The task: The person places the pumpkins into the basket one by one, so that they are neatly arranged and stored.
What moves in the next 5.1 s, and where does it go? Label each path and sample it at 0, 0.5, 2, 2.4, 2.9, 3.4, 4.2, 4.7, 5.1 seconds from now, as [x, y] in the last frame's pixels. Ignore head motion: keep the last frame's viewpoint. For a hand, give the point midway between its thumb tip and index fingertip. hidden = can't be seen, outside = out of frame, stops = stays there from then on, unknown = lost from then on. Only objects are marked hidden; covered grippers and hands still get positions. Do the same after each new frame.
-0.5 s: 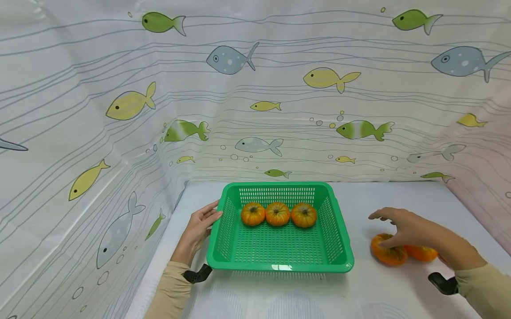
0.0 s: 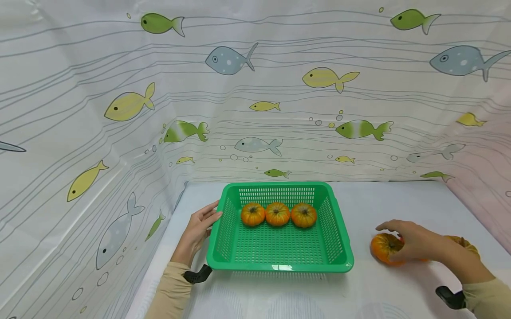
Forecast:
small orange pumpkin: [387, 249] [387, 249] [374, 237] [372, 229] [369, 224] [359, 217] [338, 214] [319, 216] [307, 217]
right hand: [379, 248] [380, 251] [367, 236] [365, 229] [361, 223] [352, 217] [331, 214] [312, 216] [299, 218]

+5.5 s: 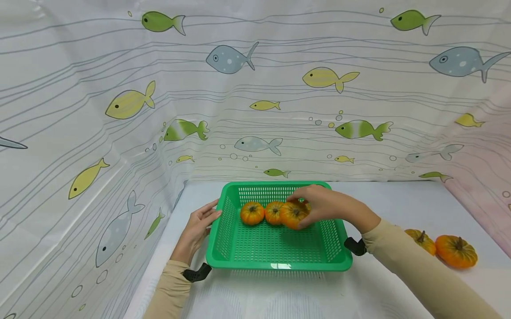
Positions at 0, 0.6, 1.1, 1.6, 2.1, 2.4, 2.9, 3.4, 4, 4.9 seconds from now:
small orange pumpkin: [295, 215] [274, 222] [264, 231] [256, 239] stops
right hand: [286, 216] [266, 225] [256, 234] [250, 241] [249, 243] [249, 242] [249, 235] [254, 228] [267, 219] [309, 214]

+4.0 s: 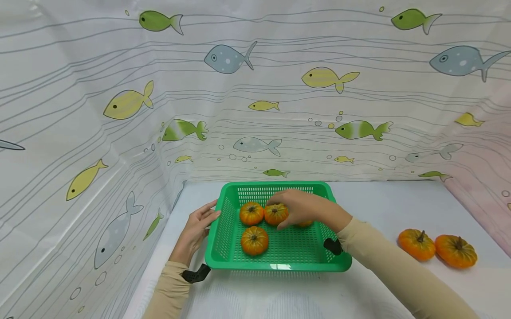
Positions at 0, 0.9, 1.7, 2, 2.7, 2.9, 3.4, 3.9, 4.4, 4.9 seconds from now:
orange pumpkin with long stem: [417, 245] [417, 245] [417, 245] [417, 245] [417, 245] [417, 245] [415, 243] [413, 242] [405, 236] [395, 230]
right hand: [267, 220] [309, 215] [345, 219] [361, 224] [391, 236] [396, 239] [407, 244] [405, 241] [395, 236] [386, 231]

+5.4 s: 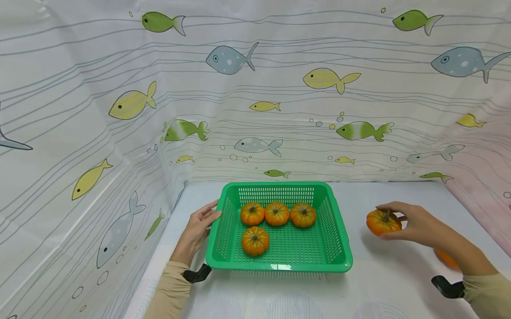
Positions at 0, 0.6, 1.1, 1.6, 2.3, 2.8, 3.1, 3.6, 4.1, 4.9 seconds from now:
orange pumpkin with long stem: [384, 223] [369, 215] [356, 213] [343, 211] [324, 214] [306, 219] [298, 225] [287, 229] [280, 235] [277, 240]
right hand: [374, 224] [360, 217] [346, 216] [335, 214] [315, 218] [299, 225] [290, 230] [279, 233] [274, 239] [271, 246]

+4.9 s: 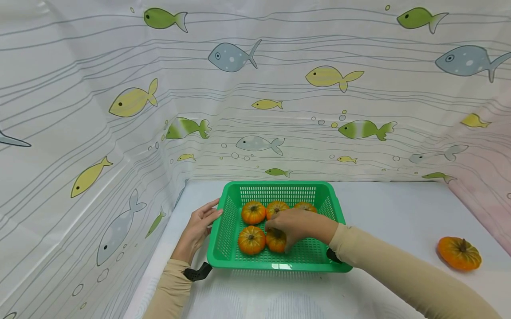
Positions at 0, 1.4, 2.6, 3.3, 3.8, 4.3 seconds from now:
right hand: [272, 245] [272, 240] [290, 215] [313, 212] [337, 211] [365, 214]

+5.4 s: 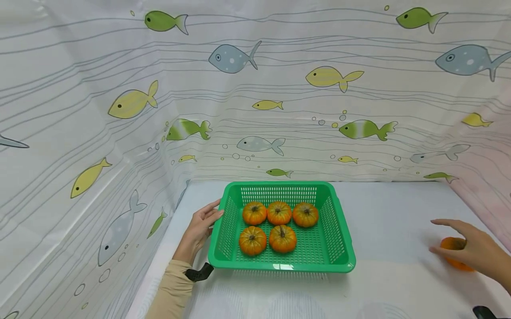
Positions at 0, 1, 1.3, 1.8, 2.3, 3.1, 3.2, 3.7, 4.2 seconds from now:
orange pumpkin with greenish top: [459, 253] [459, 253] [459, 253] [457, 252] [447, 249] [419, 239] [415, 238] [397, 231] [377, 222]
right hand: [427, 235] [456, 244] [456, 244] [453, 245] [440, 243] [412, 238] [408, 237] [388, 229] [370, 222]

